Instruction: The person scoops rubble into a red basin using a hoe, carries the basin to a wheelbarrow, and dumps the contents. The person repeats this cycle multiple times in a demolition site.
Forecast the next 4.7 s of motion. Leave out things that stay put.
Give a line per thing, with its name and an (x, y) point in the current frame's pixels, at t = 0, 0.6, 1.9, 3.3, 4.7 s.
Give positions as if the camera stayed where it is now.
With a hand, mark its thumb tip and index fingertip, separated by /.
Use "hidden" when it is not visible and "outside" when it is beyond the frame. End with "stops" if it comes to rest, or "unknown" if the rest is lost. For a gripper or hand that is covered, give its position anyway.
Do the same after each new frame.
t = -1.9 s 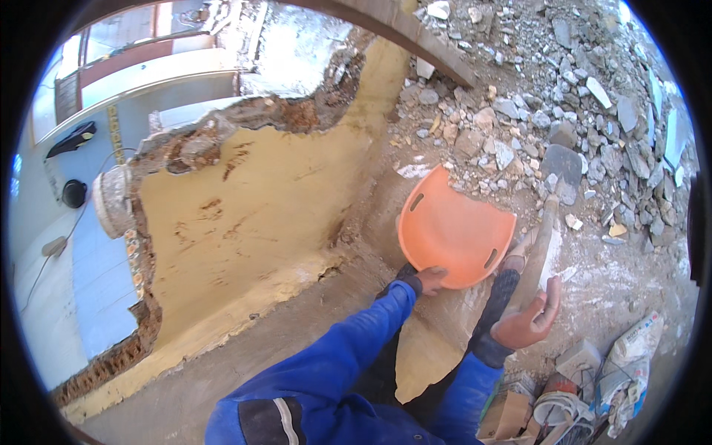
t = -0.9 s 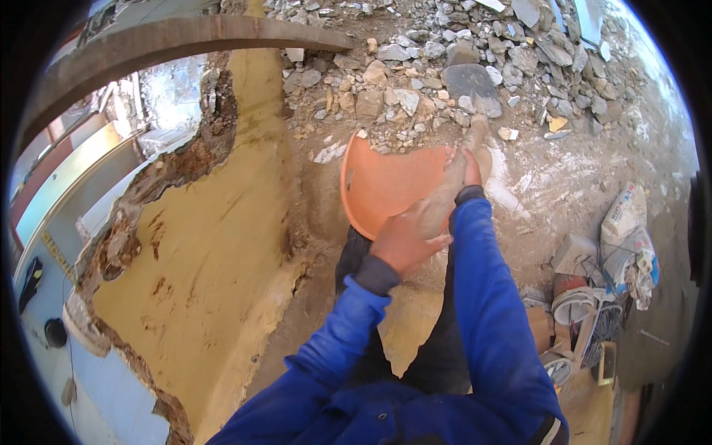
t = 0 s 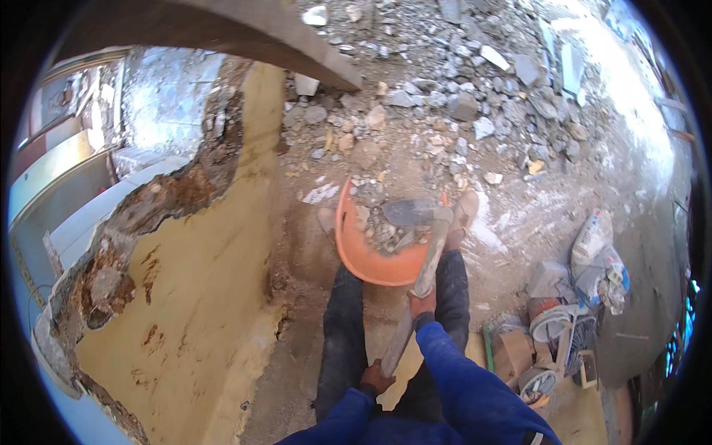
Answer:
wooden-handled hoe: (422, 287) (517, 76) (460, 9) (467, 81) (442, 146)
left hand: (395, 378)/(380, 359) (483, 163)/(471, 142) (456, 100)/(439, 79) (452, 169)/(434, 156) (443, 255)/(435, 243)
right hand: (409, 288)/(429, 277) (510, 53)/(533, 52) outside (451, 58)/(467, 65) (425, 143)/(444, 130)

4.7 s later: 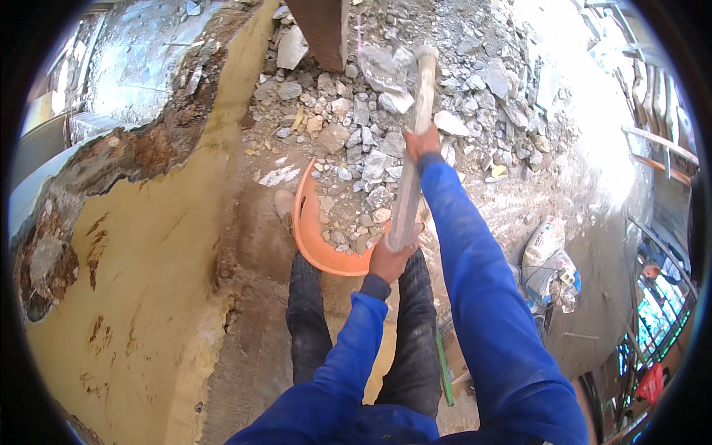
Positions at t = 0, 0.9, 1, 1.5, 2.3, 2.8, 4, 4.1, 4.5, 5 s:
wooden-handled hoe: (421, 136) (439, 144) (437, 112) (383, 262) (412, 206) (376, 253) (374, 245) (372, 265) (355, 302) (409, 127)
left hand: (416, 244)/(405, 232) (398, 236)/(381, 219) (405, 204)/(384, 187) (377, 349)/(359, 341) (376, 231)/(377, 211) (342, 344)/(326, 323) (349, 329)/(330, 314) (339, 352)/(322, 336) (314, 393)/(299, 372) (398, 202)/(372, 182)
right hand: (403, 130)/(422, 121) (436, 138)/(439, 134) (425, 108)/(449, 108) (371, 274)/(394, 257) (424, 196)/(421, 201) (363, 255)/(392, 250) (367, 237)/(400, 221) (361, 265)/(396, 249) (343, 308)/(383, 288) (402, 110)/(425, 103)

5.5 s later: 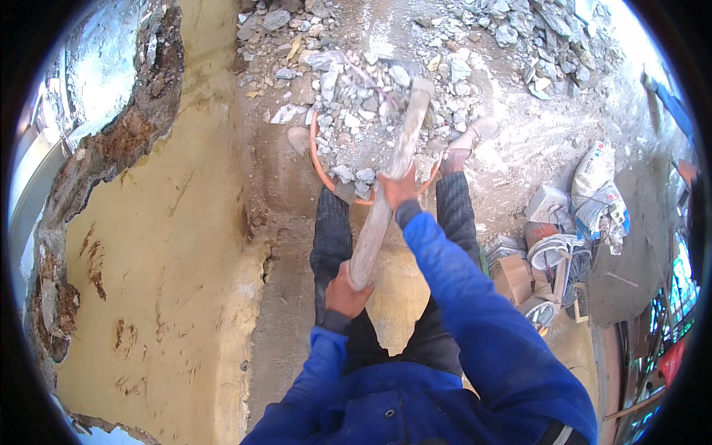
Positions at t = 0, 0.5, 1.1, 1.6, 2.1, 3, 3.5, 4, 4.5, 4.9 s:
orange-red plastic scoop basin: (370, 152) (370, 152) (370, 152) (370, 152) (373, 161) (379, 157) (404, 175) (561, 311) (635, 325) (668, 272)
wooden-handled hoe: (397, 172) (390, 263) (247, 188) (240, 198) (240, 198) (240, 198) (240, 198) hidden hidden hidden
left hand: (373, 284)/(354, 265) (350, 371)/(331, 351) (245, 270)/(255, 265) (265, 205)/(257, 197) (299, 137)/(302, 140) (316, 144)/(324, 146) (325, 175)/(332, 172) (589, 357)/(577, 313) (677, 306)/(671, 285) unknown
right hand: (377, 175)/(405, 159) (365, 282)/(395, 258) (340, 263)/(344, 241) (439, 185)/(441, 185) (450, 152)/(443, 154) (447, 150)/(438, 149) (478, 200)/(462, 193) (580, 336)/(564, 317) (614, 361)/(607, 354) (638, 316)/(635, 302)

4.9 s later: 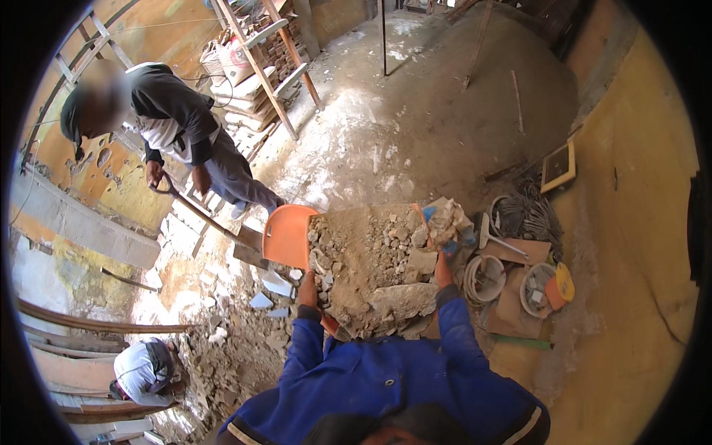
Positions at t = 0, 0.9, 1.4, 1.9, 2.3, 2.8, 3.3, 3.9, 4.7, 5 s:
orange-red plastic scoop basin: (370, 270) (327, 106) (335, 56) (346, 35) (352, 17) (362, 3) outside outside outside outside
left hand: (319, 269)/(325, 276) (288, 109)/(290, 118) (308, 51)/(310, 59) (322, 32)/(323, 39) (333, 14)/(333, 20) outside/(347, 4) outside outside outside outside
right hand: (445, 251)/(441, 255) (368, 89)/(367, 98) (370, 52)/(371, 58) (373, 33)/(371, 38) (377, 17)/(376, 20) (383, 4)/(382, 10) outside/(398, 3) outside outside outside

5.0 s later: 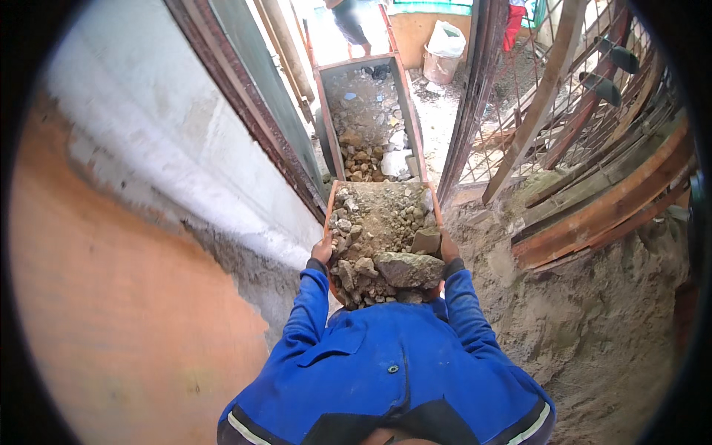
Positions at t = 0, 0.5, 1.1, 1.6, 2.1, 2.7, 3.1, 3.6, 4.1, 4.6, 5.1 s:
orange-red plastic scoop basin: (385, 243) (385, 201) (359, 100) (363, 142) (383, 217) (440, 369) (382, 428) outside outside outside outside
left hand: (325, 233)/(326, 243) (340, 184)/(336, 195) (321, 104)/(316, 109) (322, 144)/(324, 150) (356, 197)/(353, 201) (407, 229)/(404, 231) (449, 345)/(449, 343) (488, 427)/(486, 422) outside outside unknown
right hand: (439, 226)/(435, 237) (418, 168)/(421, 176) (395, 74)/(395, 77) (412, 108)/(409, 111) (436, 235)/(431, 238) (431, 375)/(432, 393) (387, 423)/(381, 435) outside outside outside outside

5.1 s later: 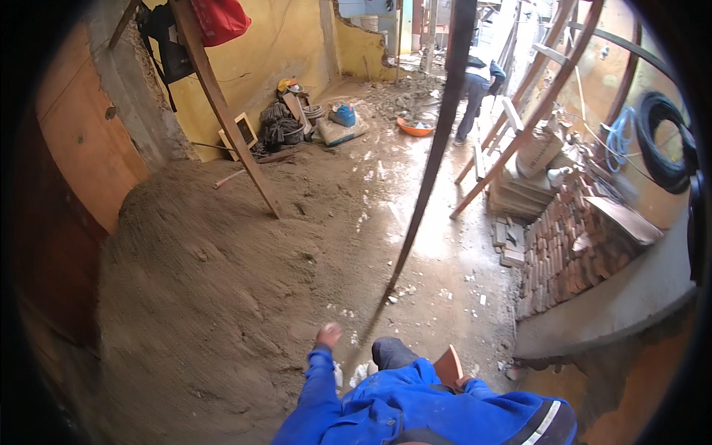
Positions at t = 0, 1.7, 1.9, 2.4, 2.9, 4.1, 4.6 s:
orange-red plastic scoop basin: (448, 369) (412, 145) (410, 124) (405, 94) (399, 86) (379, 66) (377, 72)
left hand: (339, 328)/(338, 325) (356, 103)/(357, 105) (345, 126)/(345, 130) (367, 96)/(366, 99) (368, 64)/(368, 67) (334, 53)/(335, 55) (340, 45)/(340, 46)
right hand: (455, 385)/(460, 384) (414, 147)/(420, 151) (418, 123)/(421, 127) (414, 93)/(416, 94) (403, 86)/(407, 88) (376, 65)/(380, 67) (375, 71)/(376, 74)

